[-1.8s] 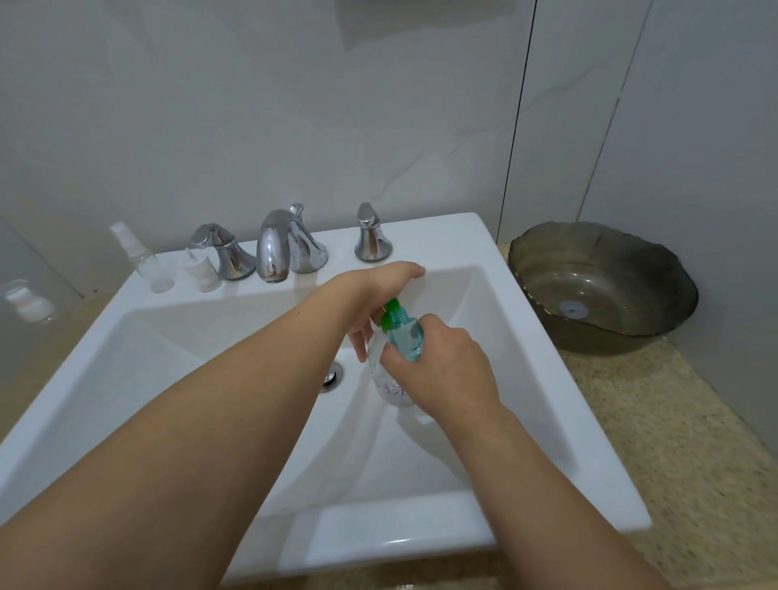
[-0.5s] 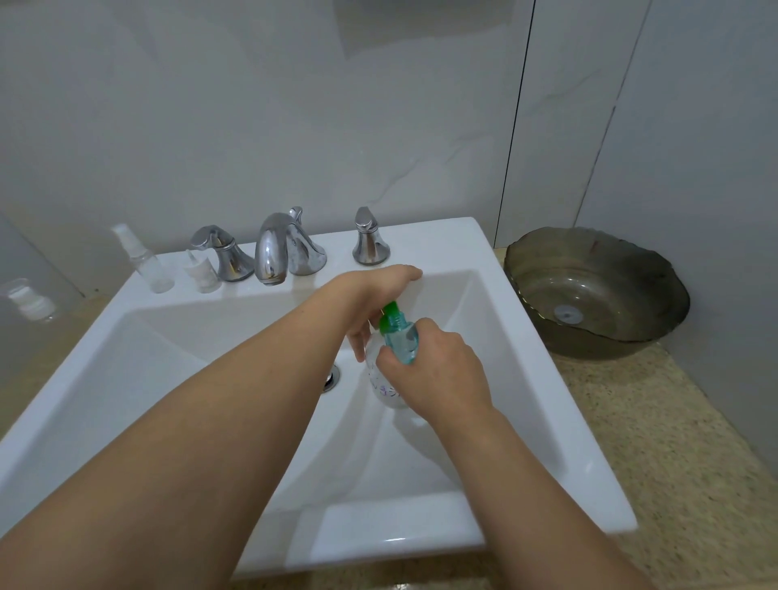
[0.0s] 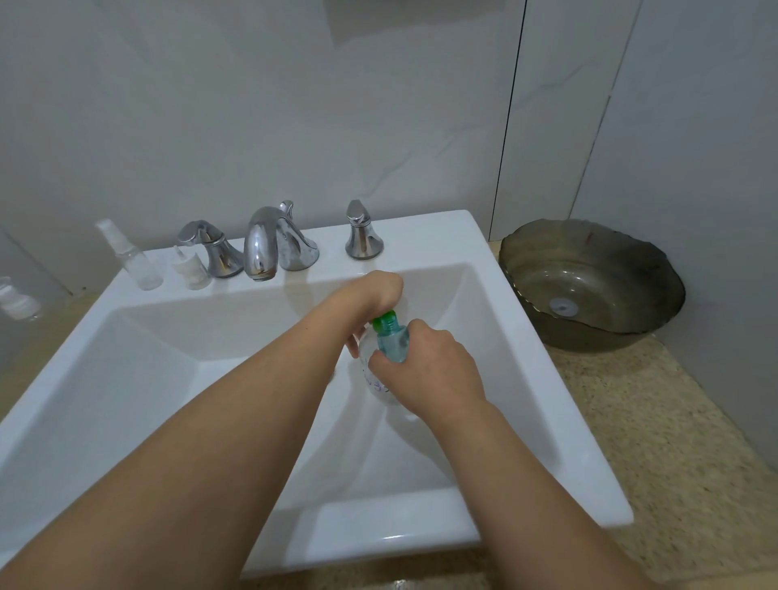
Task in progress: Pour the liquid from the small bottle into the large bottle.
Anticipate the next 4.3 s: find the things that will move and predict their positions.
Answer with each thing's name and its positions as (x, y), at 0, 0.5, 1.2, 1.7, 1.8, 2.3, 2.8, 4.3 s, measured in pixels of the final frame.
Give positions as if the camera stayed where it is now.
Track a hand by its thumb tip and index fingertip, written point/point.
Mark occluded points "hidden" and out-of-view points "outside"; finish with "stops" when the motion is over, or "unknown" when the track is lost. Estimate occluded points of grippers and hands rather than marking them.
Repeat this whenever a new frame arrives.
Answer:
left hand: (387, 297)/(390, 322) (397, 292)/(391, 319) (390, 295)/(393, 320) (385, 297)/(392, 322) (384, 296)/(391, 321) (407, 285)/(392, 319) (382, 295)/(391, 320) (388, 298)/(390, 322)

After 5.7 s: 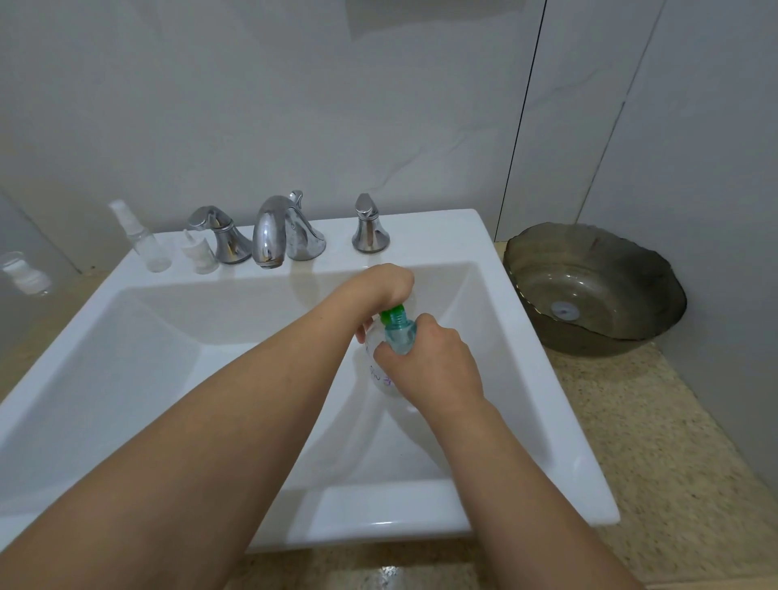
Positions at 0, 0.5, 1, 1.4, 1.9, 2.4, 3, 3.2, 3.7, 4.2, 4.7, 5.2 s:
small blue bottle: (401, 336) (398, 336) (401, 330) (399, 338) (398, 334) (399, 333) (400, 336) (398, 336) (401, 335) (400, 339) (402, 339) (413, 347)
left hand: (391, 291)/(394, 316) (394, 289)/(396, 314) (406, 284)/(395, 312) (393, 289)/(396, 314) (413, 279)/(398, 311) (399, 285)/(394, 312) (388, 289)/(392, 312) (421, 268)/(399, 314) (411, 273)/(398, 306) (394, 286)/(397, 313) (406, 274)/(400, 307) (382, 264)/(387, 301)
right hand: (384, 338)/(411, 338) (383, 339)/(408, 339) (382, 328)/(409, 330) (381, 339)/(407, 338) (382, 333)/(404, 336) (381, 331)/(406, 334) (380, 333)/(407, 337) (379, 334)/(406, 334) (378, 333)/(409, 333) (376, 339)/(408, 338) (382, 341)/(410, 336) (394, 352)/(413, 336)

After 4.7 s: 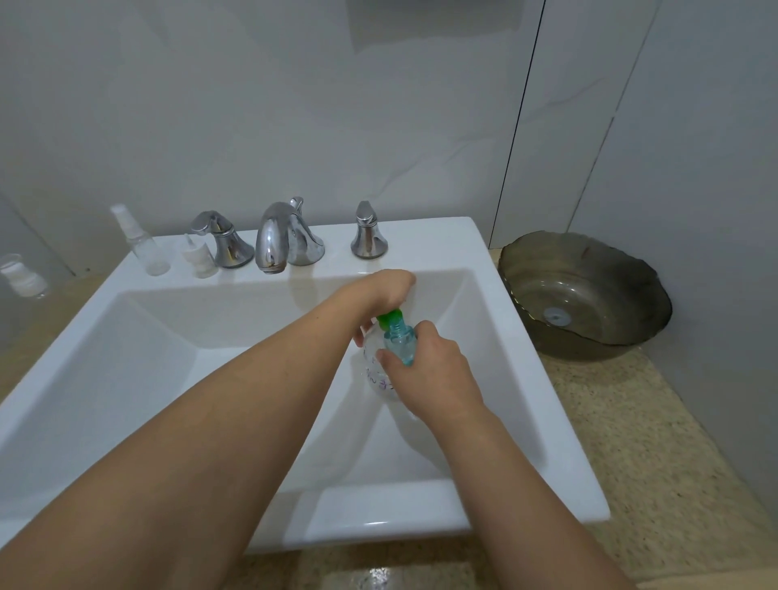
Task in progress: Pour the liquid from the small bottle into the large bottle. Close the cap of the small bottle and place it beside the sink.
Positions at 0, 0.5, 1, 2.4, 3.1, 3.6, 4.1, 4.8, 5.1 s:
small blue bottle: (401, 343) (412, 351) (330, 381) (243, 307) (249, 311) (250, 311) (241, 309) stops
white pump cap with clear cover: (199, 259) (199, 259) (199, 259) (199, 259) (200, 263) (195, 269) (207, 287) (211, 302) (213, 297)
left hand: (404, 280)/(398, 312) (381, 270)/(385, 306) (292, 320)/(305, 359) (201, 261)/(176, 246) (206, 267)/(189, 260) (194, 265)/(181, 263) (207, 267)/(196, 284) (212, 265)/(186, 303) (214, 282)/(210, 290)
right hand: (382, 345)/(409, 340) (394, 356)/(412, 341) (304, 383)/(331, 360) (221, 323)/(247, 316) (227, 328)/(251, 314) (231, 326)/(250, 311) (223, 324)/(240, 307) (219, 326)/(236, 313) (217, 323)/(234, 312)

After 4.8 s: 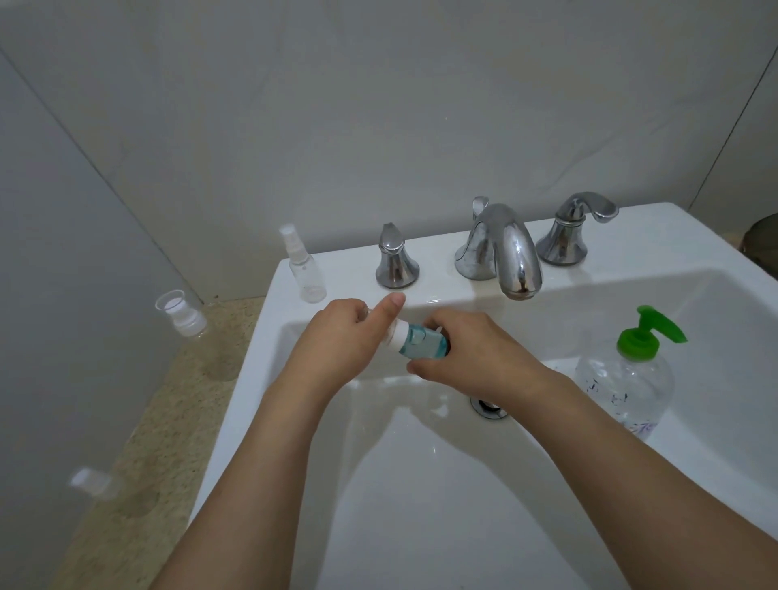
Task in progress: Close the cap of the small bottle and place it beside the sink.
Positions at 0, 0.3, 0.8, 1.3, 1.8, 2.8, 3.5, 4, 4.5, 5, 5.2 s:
white pump cap with clear cover: (391, 332) (391, 325) (392, 336) (391, 333) (385, 331) (387, 336) (387, 337) (384, 335) (383, 333) (380, 327) (386, 316)
left hand: (397, 288)/(366, 335) (397, 308)/(390, 318) (403, 305)/(379, 337) (398, 309)/(380, 336) (405, 322)/(383, 333) (396, 310)/(377, 323) (399, 311)/(384, 314) (392, 312)/(380, 330) (390, 322)/(384, 330) (401, 325)/(392, 324) (405, 320)/(390, 313)
right hand: (411, 362)/(425, 345) (407, 359)/(421, 343) (404, 368)/(421, 349) (402, 364)/(423, 348) (399, 364)/(422, 348) (397, 362)/(419, 344) (395, 363)/(418, 348) (398, 361)/(419, 346) (398, 362)/(418, 348) (393, 366)/(420, 357) (394, 354)/(417, 340)

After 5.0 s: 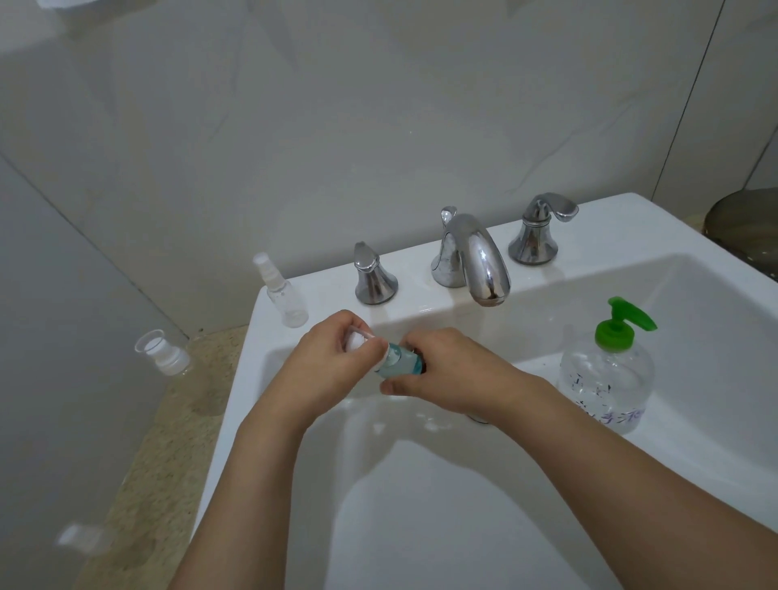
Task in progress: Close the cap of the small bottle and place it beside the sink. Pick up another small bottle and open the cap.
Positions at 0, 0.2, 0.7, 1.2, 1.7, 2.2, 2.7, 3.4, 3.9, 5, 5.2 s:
small blue bottle: (401, 361) (405, 350) (337, 314) (349, 299) (340, 295) stops
white pump cap with clear cover: (363, 346) (369, 334) (313, 292) (329, 270) (326, 265) stops
small clear bottle: (289, 305) (289, 305) (289, 305) (289, 305) (289, 305) hidden hidden (364, 390) (369, 387) (392, 379) (382, 385)
slim white spray cap: (269, 270) (269, 270) (269, 270) (269, 270) (269, 270) (269, 270) (253, 290) (328, 363) (330, 362) (266, 330) (318, 330)
left hand: (383, 341)/(375, 341) (386, 336)/(371, 330) (332, 303)/(304, 269) (338, 283)/(322, 254) (345, 283)/(309, 235) (300, 287)/(267, 228) (281, 302)/(281, 279) (344, 365)/(336, 338) (327, 336)/(332, 347) (249, 312)/(278, 319) (326, 333)/(325, 327)
right hand: (380, 383)/(406, 371) (379, 371)/(401, 354) (397, 376)/(402, 331) (409, 397)/(405, 342) (413, 397)/(408, 354) (406, 406)/(398, 368) (395, 406)/(394, 368) (377, 397)/(389, 385) (382, 388)/(397, 373) (408, 382)/(405, 357) (399, 389)/(396, 364)

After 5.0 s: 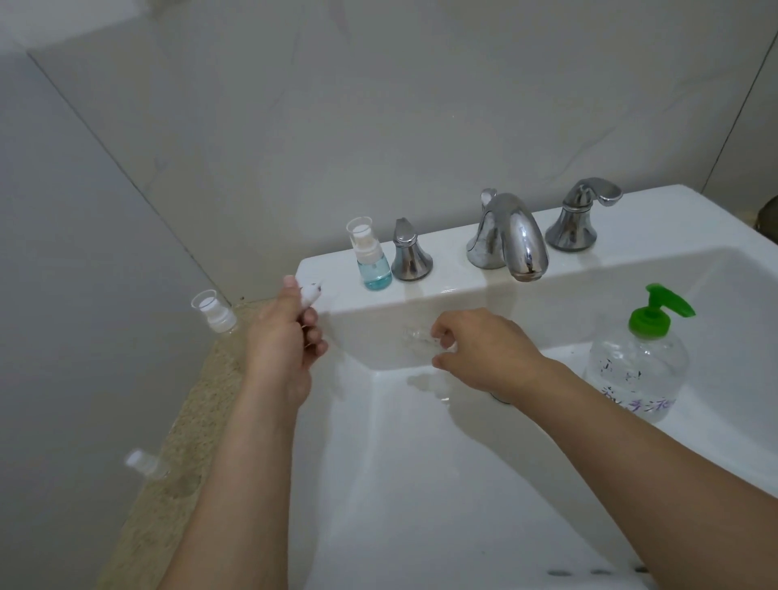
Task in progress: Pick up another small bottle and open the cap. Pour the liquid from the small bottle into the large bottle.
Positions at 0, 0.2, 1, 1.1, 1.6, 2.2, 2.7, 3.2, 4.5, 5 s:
small clear bottle: (427, 342) (419, 345) (420, 352) (419, 352) (423, 353) (622, 404) (760, 370) (738, 343) (739, 349) (733, 361)
slim white spray cap: (308, 296) (356, 299) (343, 274) stops
left hand: (293, 278)/(318, 287) (361, 303)/(361, 298) (342, 282)/(333, 283) (344, 283)/(334, 285) (348, 315)/(318, 288) (456, 329)/(445, 315) (614, 264)/(598, 282) (631, 276)/(622, 318) (676, 272)/(621, 324) (636, 302)/(649, 335)
right hand: (436, 356)/(434, 332) (427, 361)/(426, 338) (422, 368)/(422, 346) (422, 367)/(421, 345) (435, 375)/(427, 352) (600, 425)/(597, 405) (719, 389)/(704, 363) (701, 368)/(691, 341) (695, 369)/(686, 344) (683, 379)/(683, 367)

